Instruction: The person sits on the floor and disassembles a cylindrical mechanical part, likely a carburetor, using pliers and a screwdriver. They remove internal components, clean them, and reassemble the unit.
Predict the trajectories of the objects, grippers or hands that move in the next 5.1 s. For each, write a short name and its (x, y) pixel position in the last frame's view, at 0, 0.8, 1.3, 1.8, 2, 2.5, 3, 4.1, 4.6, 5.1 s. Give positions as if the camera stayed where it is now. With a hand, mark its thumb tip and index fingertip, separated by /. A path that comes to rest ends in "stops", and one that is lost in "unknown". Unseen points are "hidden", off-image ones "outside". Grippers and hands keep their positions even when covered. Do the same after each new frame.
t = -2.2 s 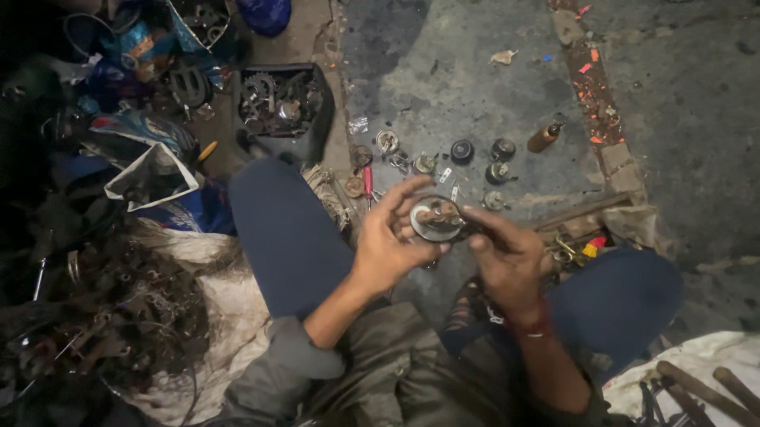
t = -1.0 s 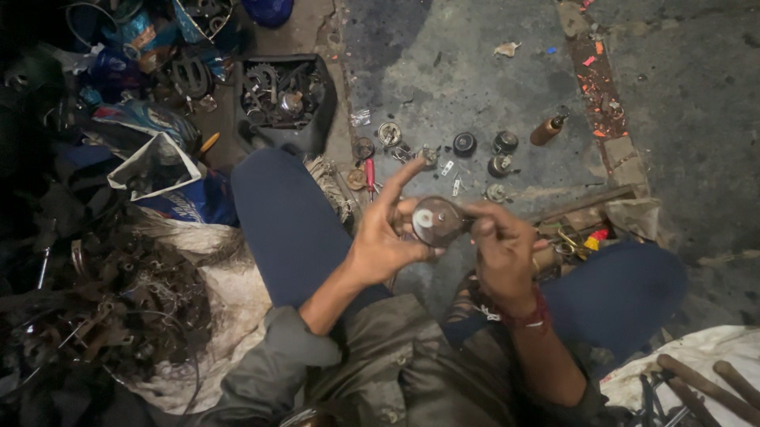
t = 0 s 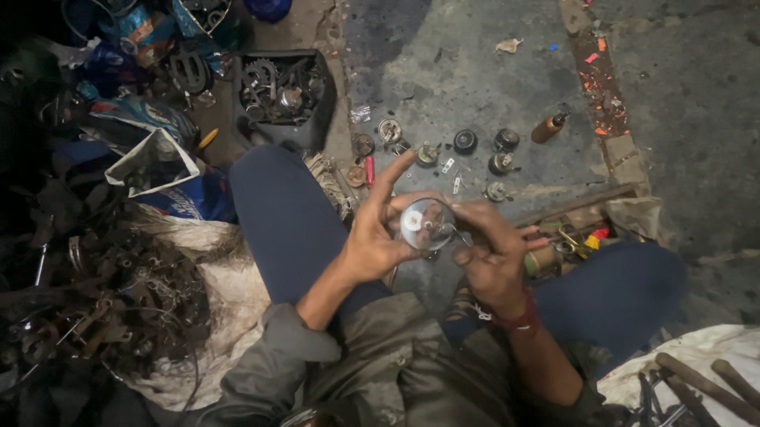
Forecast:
round metal bell base with gears: (427, 224) (426, 226) (429, 223) (427, 224) (426, 224) (425, 225) (421, 221) (434, 210) (438, 211) (431, 216)
left hand: (431, 249)/(408, 154) (431, 242)/(406, 149) (436, 233)/(411, 147) (431, 255)/(409, 146) (427, 250)/(409, 146) (430, 249)/(408, 146) (422, 249)/(409, 146) (438, 235)/(403, 153) (451, 231)/(408, 160) (434, 239)/(412, 170)
right hand: (453, 252)/(455, 210) (448, 265)/(455, 210) (452, 248)/(459, 206) (453, 240)/(454, 209) (445, 258)/(453, 209) (435, 269)/(450, 205) (436, 260)/(446, 206) (482, 213)/(455, 199) (472, 207)/(450, 201) (467, 214)/(446, 208)

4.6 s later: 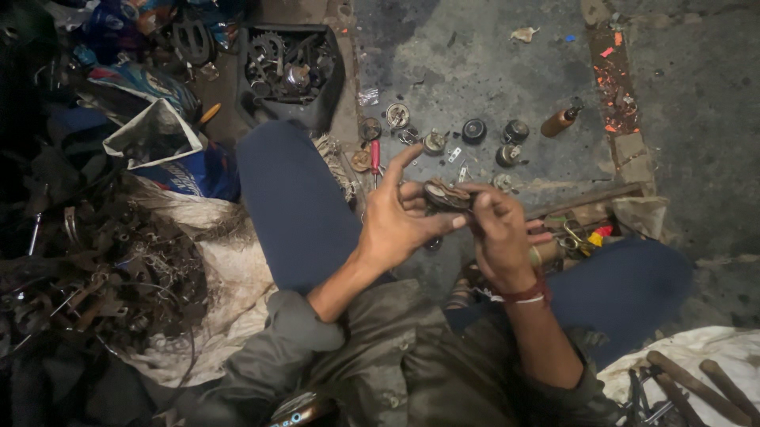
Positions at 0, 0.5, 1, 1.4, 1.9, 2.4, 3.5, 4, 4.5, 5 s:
round metal bell base with gears: (448, 197) (440, 203) (440, 196) (445, 202) (445, 198) (442, 198) (438, 198) (409, 156) (413, 148) (424, 155)
glossy black bell dome: (432, 243) (432, 243) (432, 243) (432, 243) (432, 243) (432, 243) (432, 243) (432, 237) (431, 232) (476, 163)
left hand: (461, 219)/(420, 143) (442, 226)/(423, 154) (442, 217)/(419, 150) (453, 227)/(424, 152) (448, 221)/(426, 150) (446, 221)/(422, 148) (441, 224)/(420, 143) (417, 181)/(388, 114) (422, 169)/(401, 121) (414, 159)/(423, 128)
right hand: (483, 194)/(460, 188) (477, 202)/(456, 195) (467, 206)/(460, 187) (475, 201)/(471, 194) (479, 206)/(466, 189) (475, 209)/(464, 191) (480, 206)/(458, 191) (433, 248)/(416, 216) (428, 243)/(428, 232) (499, 162)/(492, 154)

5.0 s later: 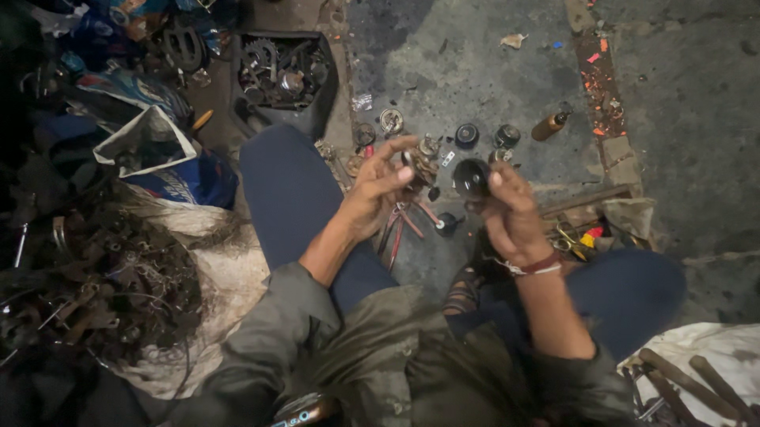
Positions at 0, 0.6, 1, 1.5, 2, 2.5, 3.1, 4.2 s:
round metal bell base with gears: (418, 170) (426, 176) (426, 177) (430, 175) (433, 180) (435, 183) (434, 186) (425, 179)
glossy black bell dome: (471, 179) (443, 174) (443, 174) (445, 175) (447, 180) (448, 182) (451, 184) (440, 177)
left hand: (408, 174)/(417, 142) (426, 174)/(421, 167) (427, 175)/(422, 171) (432, 189)/(430, 159) (432, 197)/(431, 164) (432, 195)/(432, 166) (434, 207)/(437, 166) (420, 191)/(432, 156)
right hand: (493, 177)/(486, 167) (458, 193)/(442, 146) (456, 195)/(441, 147) (451, 189)/(441, 152) (451, 175)/(444, 157) (456, 205)/(447, 159) (456, 184)/(466, 191) (444, 198)/(452, 170)

